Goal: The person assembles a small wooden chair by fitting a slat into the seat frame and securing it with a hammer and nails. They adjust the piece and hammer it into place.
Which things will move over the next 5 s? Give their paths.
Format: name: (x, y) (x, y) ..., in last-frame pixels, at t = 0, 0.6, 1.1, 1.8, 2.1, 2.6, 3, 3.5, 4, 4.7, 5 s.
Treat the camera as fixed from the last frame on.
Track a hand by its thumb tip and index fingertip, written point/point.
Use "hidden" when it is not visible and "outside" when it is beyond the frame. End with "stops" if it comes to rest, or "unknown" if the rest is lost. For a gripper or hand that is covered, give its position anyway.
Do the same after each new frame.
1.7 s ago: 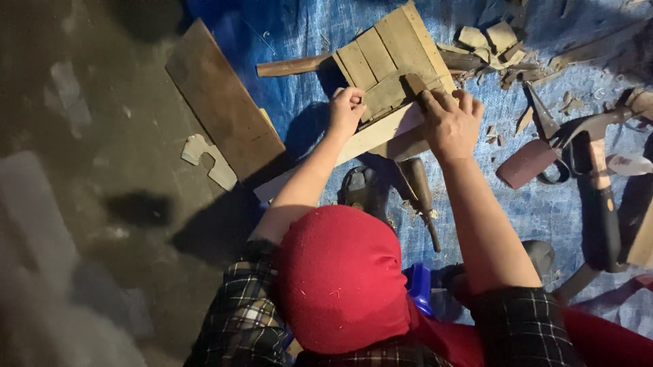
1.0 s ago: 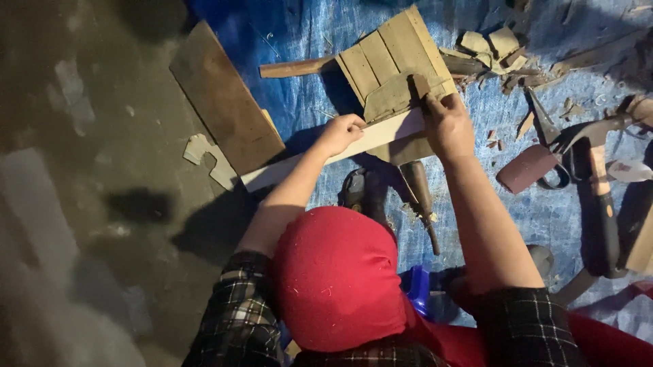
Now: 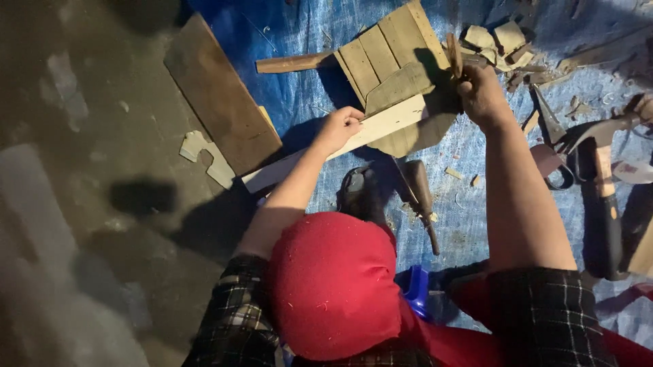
short brown wooden slat: (454, 57) (443, 67) (467, 72) (489, 75) (488, 75) (458, 70) (466, 73) (437, 94) stops
right hand: (468, 88)/(457, 89) (459, 92)/(440, 76) (469, 100)/(464, 94) (477, 102)/(480, 97) (479, 102)/(483, 94) (462, 95)/(468, 81) (471, 98)/(477, 84) (443, 120)/(448, 104) (443, 119)/(444, 95) (446, 117)/(436, 100) (446, 115)/(438, 95)

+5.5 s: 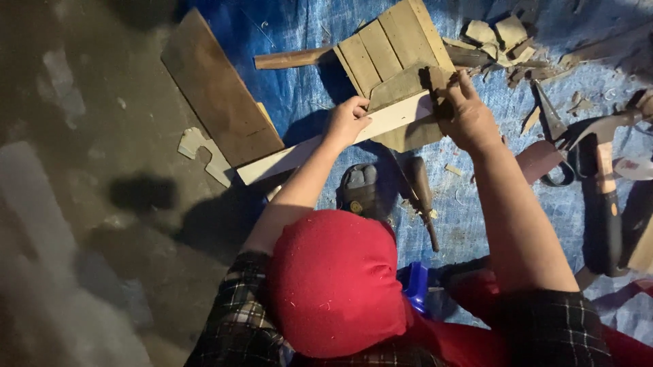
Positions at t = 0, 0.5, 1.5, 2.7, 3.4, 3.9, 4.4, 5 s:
short brown wooden slat: (440, 89) (440, 88) (441, 89) (446, 96) (440, 98) (443, 103) stops
white plank with octagonal wooden board: (352, 131) (353, 131) (355, 133) (357, 133) (360, 132) (362, 136) stops
long tan plank with rounded wooden board: (644, 243) (644, 243) (644, 243) (644, 243) (644, 243) (644, 243) (644, 243) outside
left hand: (370, 119)/(368, 102) (370, 119)/(367, 100) (416, 108)/(428, 90) (435, 113)/(439, 80) (442, 117)/(436, 81) (439, 117)/(435, 83) (442, 126)/(432, 85) (448, 113)/(432, 84)
right hand: (441, 121)/(436, 94) (442, 120)/(439, 91) (442, 110)/(435, 86) (450, 117)/(486, 112) (447, 117)/(447, 129) (474, 166)/(474, 168) (530, 189)/(530, 191) (627, 227)/outside

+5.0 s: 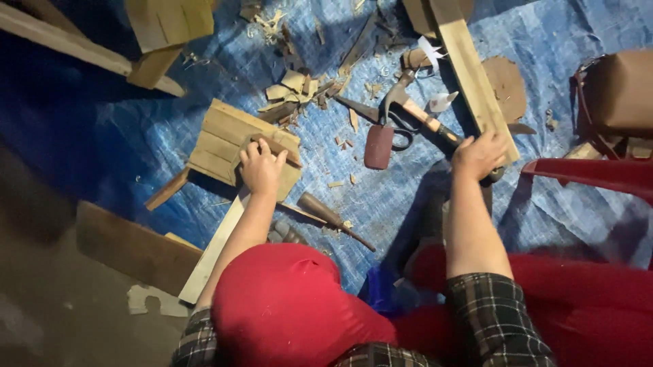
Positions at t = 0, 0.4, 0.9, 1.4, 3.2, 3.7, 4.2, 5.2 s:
short brown wooden slat: (280, 150) (278, 151) (277, 148) (277, 149) (271, 149) (273, 144) (272, 141) (262, 140)
white plank with octagonal wooden board: (240, 209) (240, 208) (236, 210) (237, 211) (238, 199) stops
long tan plank with rounded wooden board: (467, 63) (472, 41) (382, 47) (331, 89) (325, 92) stops
left hand: (285, 151)/(260, 141) (285, 154)/(260, 142) (286, 153)/(261, 141) (287, 153)/(262, 142) (283, 155)/(256, 144) (284, 149)/(258, 136) (275, 154)/(267, 135) (233, 158)/(231, 158)
right hand: (469, 138)/(489, 124) (472, 129)/(504, 106) (406, 144)/(432, 118) (362, 170)/(382, 148) unknown

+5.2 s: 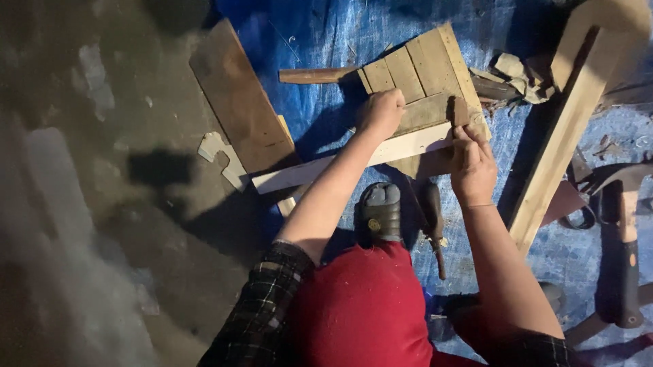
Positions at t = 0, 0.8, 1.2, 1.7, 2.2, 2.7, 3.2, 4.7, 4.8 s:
left hand: (404, 110)/(400, 108) (411, 125)/(407, 99) (408, 122)/(406, 106) (409, 116)/(405, 101) (409, 101)/(409, 103) (405, 102)/(412, 99) (403, 103)/(410, 100) (437, 107)/(451, 86) (449, 109)/(456, 86)
right hand: (459, 141)/(458, 146) (460, 142)/(458, 146) (459, 143)/(458, 146) (455, 140)/(455, 143) (457, 143)/(456, 145) (456, 143)/(455, 144) (454, 143)/(455, 144) (455, 139)/(456, 125) (456, 140)/(457, 128)

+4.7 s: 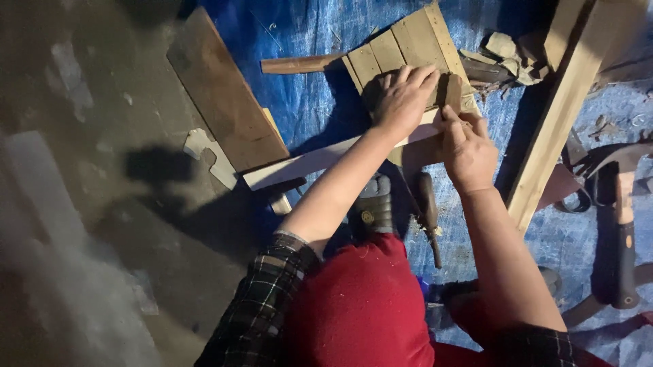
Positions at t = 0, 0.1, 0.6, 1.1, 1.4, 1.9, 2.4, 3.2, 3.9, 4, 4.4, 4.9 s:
short brown wooden slat: (453, 100) (453, 99) (454, 99) (456, 100) (456, 99) (451, 96) (451, 97) (452, 105) (497, 104) (481, 108) (443, 99) (445, 96)
left hand: (425, 94)/(439, 72) (437, 97)/(444, 72) (418, 133)/(424, 106) (400, 107)/(394, 82) (404, 108)/(391, 88) (386, 82)/(390, 85) (442, 115)/(441, 93) (435, 132)/(439, 102) (436, 135)/(437, 105) (437, 135)/(438, 105) (429, 137)/(436, 110) (428, 137)/(445, 99)
right hand: (444, 128)/(445, 114) (445, 129)/(445, 117) (447, 121)/(449, 114) (448, 123)/(448, 120) (448, 123)/(447, 125) (442, 127)/(443, 120) (445, 124)/(445, 126) (468, 143)/(468, 137) (487, 138)/(500, 134) (478, 140)/(492, 136) (449, 128)/(467, 123) (445, 125)/(466, 122)

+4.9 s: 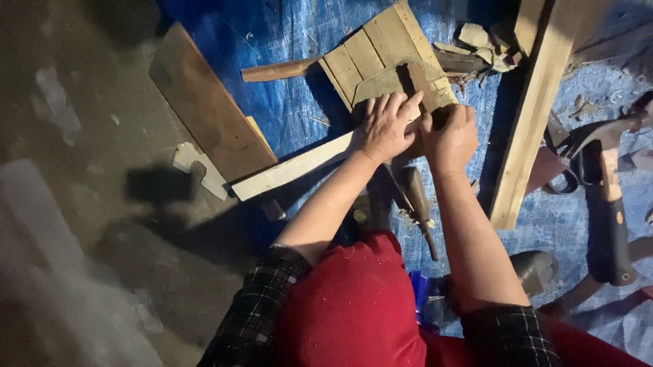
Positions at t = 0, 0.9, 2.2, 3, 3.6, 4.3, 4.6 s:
right hand: (426, 118)/(445, 114) (452, 74)/(449, 69) (447, 77)/(446, 76) (458, 91)/(451, 78) (457, 93)/(447, 83) (428, 128)/(442, 125) (435, 130)/(445, 132)

